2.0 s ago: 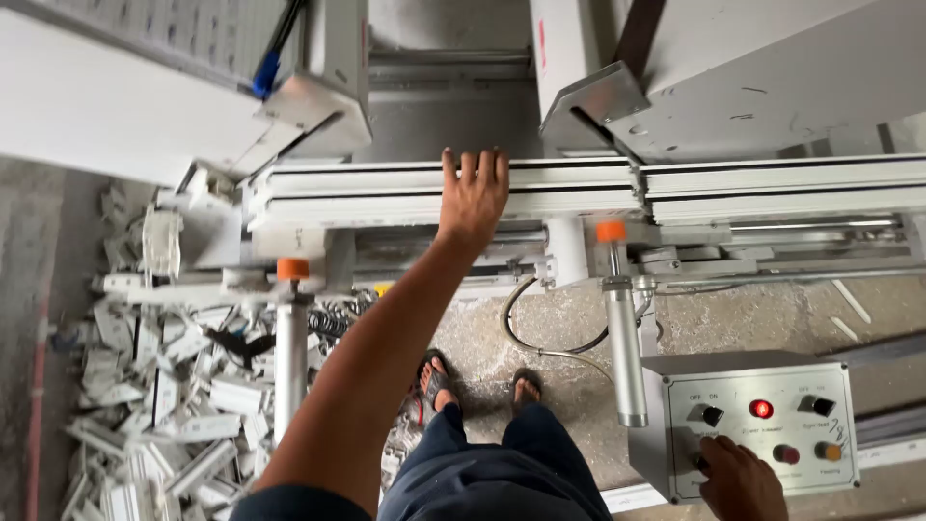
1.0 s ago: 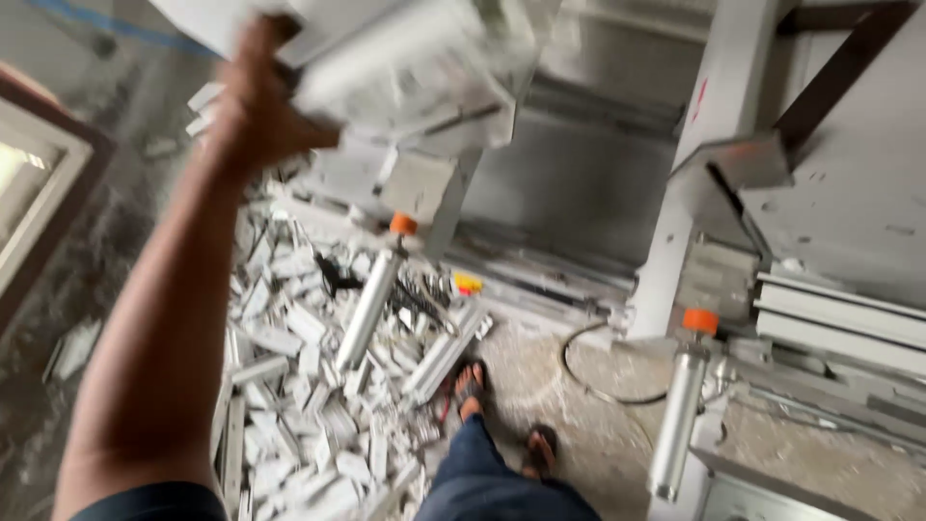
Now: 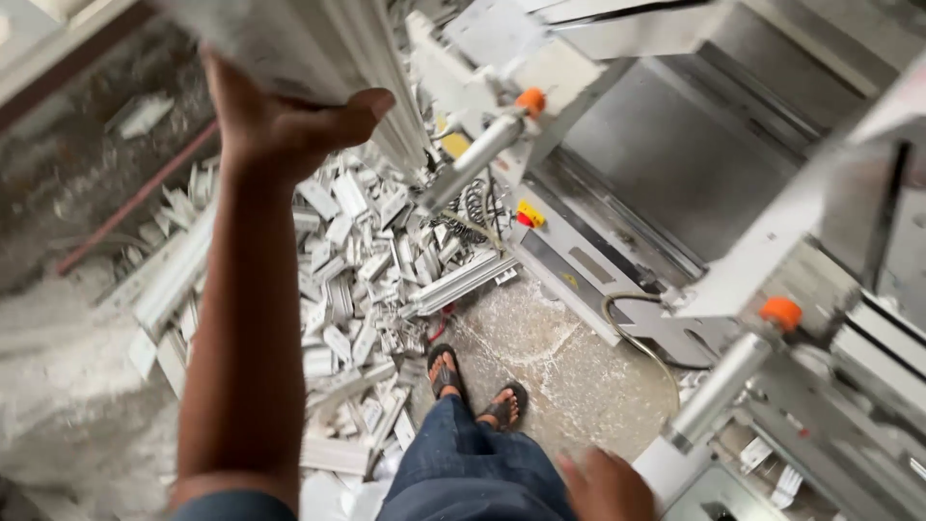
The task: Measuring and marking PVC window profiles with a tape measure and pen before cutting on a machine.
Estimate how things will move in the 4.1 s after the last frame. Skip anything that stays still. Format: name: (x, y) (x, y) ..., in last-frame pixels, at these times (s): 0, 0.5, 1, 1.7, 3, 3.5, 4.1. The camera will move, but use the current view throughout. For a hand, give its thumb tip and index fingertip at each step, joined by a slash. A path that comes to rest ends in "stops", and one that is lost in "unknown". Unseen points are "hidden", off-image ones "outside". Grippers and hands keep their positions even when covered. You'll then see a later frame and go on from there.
short white PVC profile: (326, 58) (281, 443) outside (262, 329) (538, 292) (408, 214) (310, 259)
red tape measure: hidden hidden (476, 335) (487, 336) outside (605, 440) outside
left hand: (379, 117)/(328, 2) (315, 394)/(287, 389) outside (343, 384)/(317, 360) (478, 444)/(494, 379) (409, 322)/(427, 261) (300, 269)/(348, 231)
right hand: (566, 458)/(587, 468) (498, 388)/(508, 379) (464, 334)/(481, 320) (480, 345)/(470, 311) outside (548, 487)/(590, 436) outside

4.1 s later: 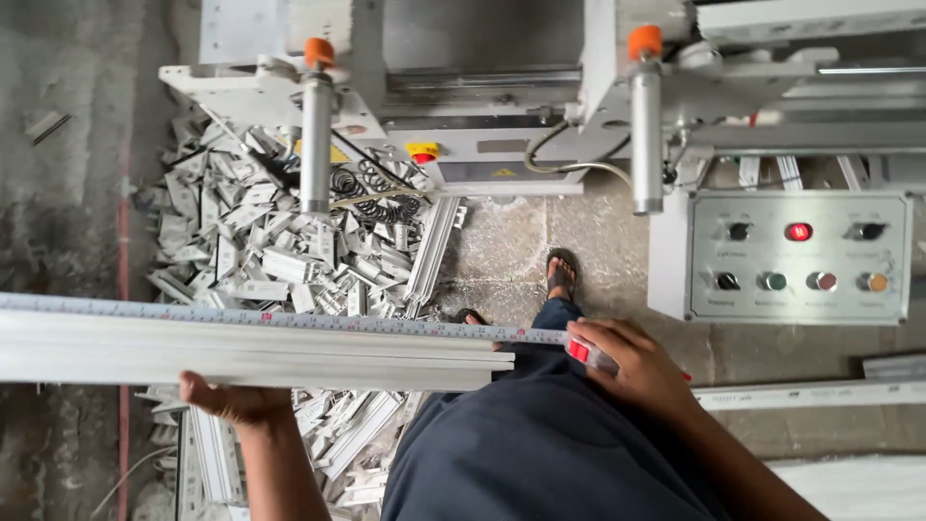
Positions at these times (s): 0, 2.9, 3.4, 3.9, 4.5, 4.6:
short white PVC profile: (246, 355) (386, 8) stops
red tape measure: (590, 350) outside outside stops
left hand: (191, 376)/(208, 315) (498, 157)/(492, 141) (459, 224)/(448, 194) (613, 207)/(617, 230) (630, 235)/(623, 242) (616, 249)/(596, 248)
right hand: (589, 368)/(575, 324) outside outside (647, 235)/(656, 236) (865, 166)/(914, 128) (874, 127)/outside

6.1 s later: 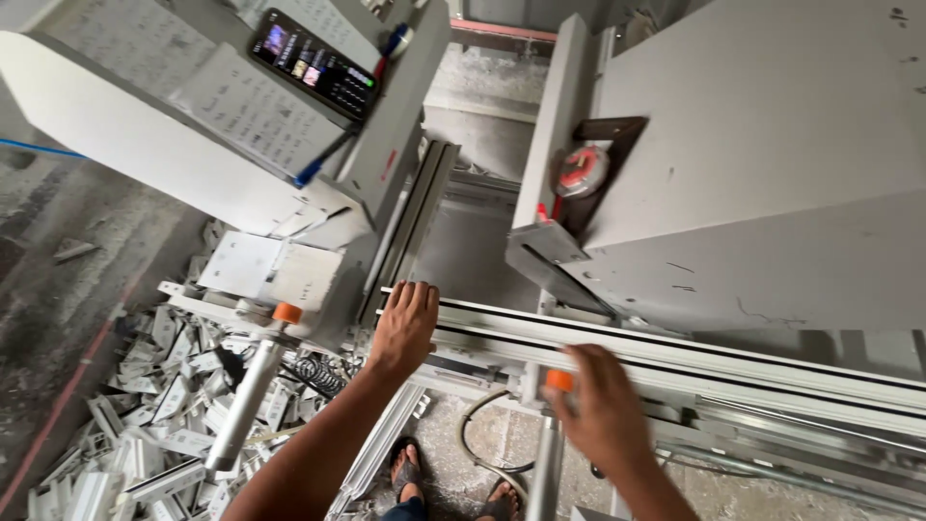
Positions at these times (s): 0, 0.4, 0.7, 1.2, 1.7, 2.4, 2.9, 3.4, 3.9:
long white PVC profile: (673, 370) (593, 336) (531, 319) (511, 295) (517, 292) (502, 278) (500, 276) (503, 275) (507, 285)
left hand: (432, 344)/(429, 290) (380, 319)/(361, 269) (368, 296)/(388, 308) (346, 254)/(366, 248) (318, 277)/(332, 286) (275, 238)/(281, 243) (280, 245)/(281, 248) (280, 244)/(277, 248) (272, 246)/(271, 249)
right hand: (545, 392)/(568, 349) (435, 333)/(434, 278) (372, 309)/(375, 261) (411, 299)/(425, 246) (393, 300)/(422, 245) (395, 254)/(414, 239) (402, 247)/(419, 242) (409, 249)/(428, 241) (415, 298)/(446, 244)

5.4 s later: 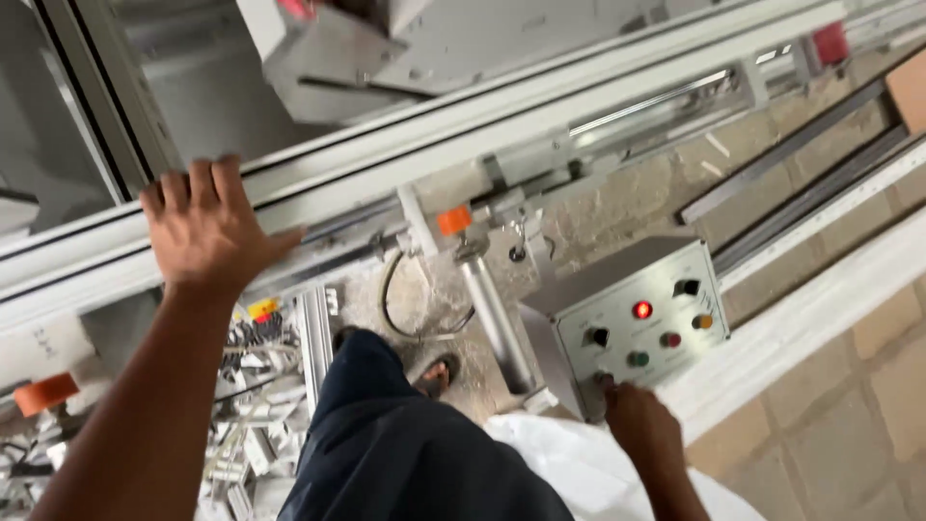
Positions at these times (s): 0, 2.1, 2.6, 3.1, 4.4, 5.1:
long white PVC profile: (391, 152) (376, 128) (362, 126) (359, 132) (349, 128) (556, 129)
left hand: (298, 230)/(225, 143) (297, 239)/(214, 155) (270, 214)/(235, 176) (236, 183)/(234, 180) (256, 203)/(206, 146) (710, 359)/(673, 388)

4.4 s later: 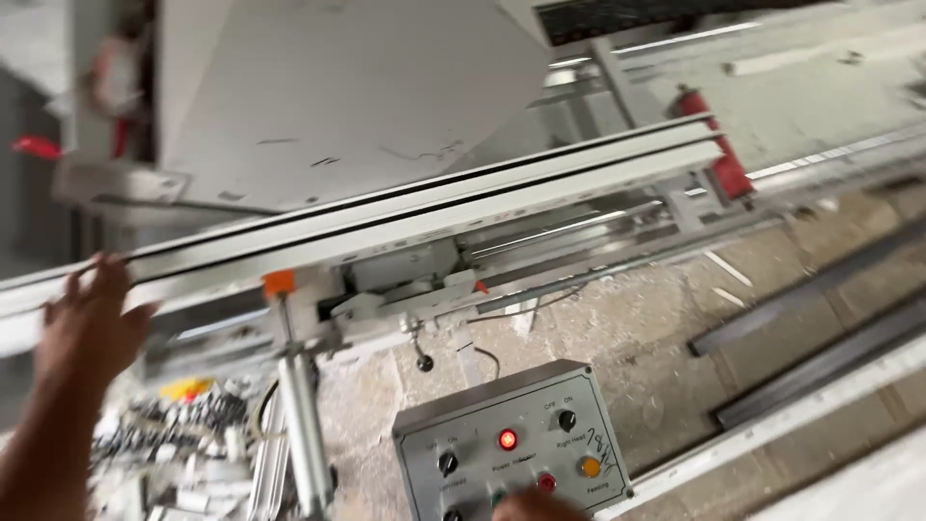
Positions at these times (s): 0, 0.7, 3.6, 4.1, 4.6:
long white PVC profile: (318, 239) (423, 245) (84, 447) stops
white PVC profile offcut: hidden hidden (606, 174) (552, 95) (572, 150)
left hand: (155, 306)/(117, 260) (628, 495)/outside unknown
right hand: outside (612, 197)/(586, 121) (680, 262)/(680, 237) (579, 196)/(600, 162) (498, 476)/(497, 450)

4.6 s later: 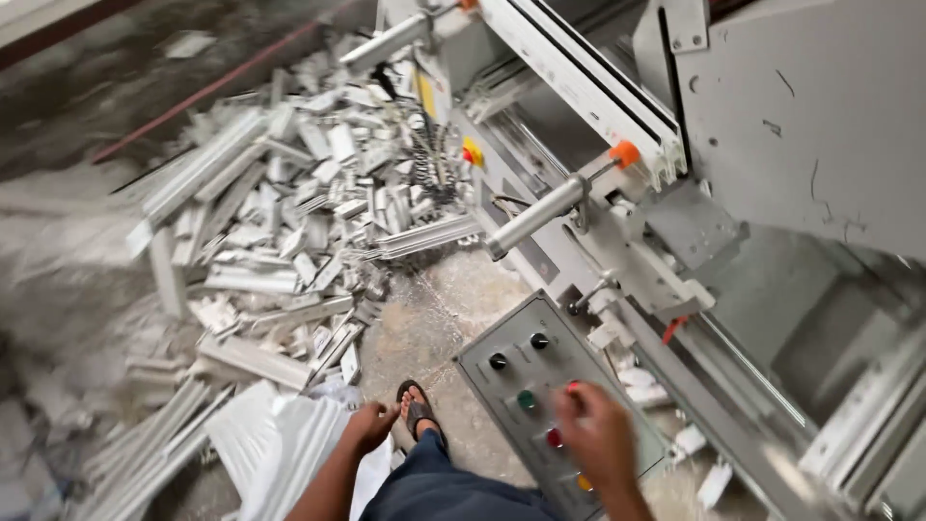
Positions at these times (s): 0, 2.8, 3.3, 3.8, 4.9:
long white PVC profile: (579, 84) outside outside outside (412, 43)
left hand: (397, 409)/(381, 418) outside outside outside (419, 114)/(456, 91)

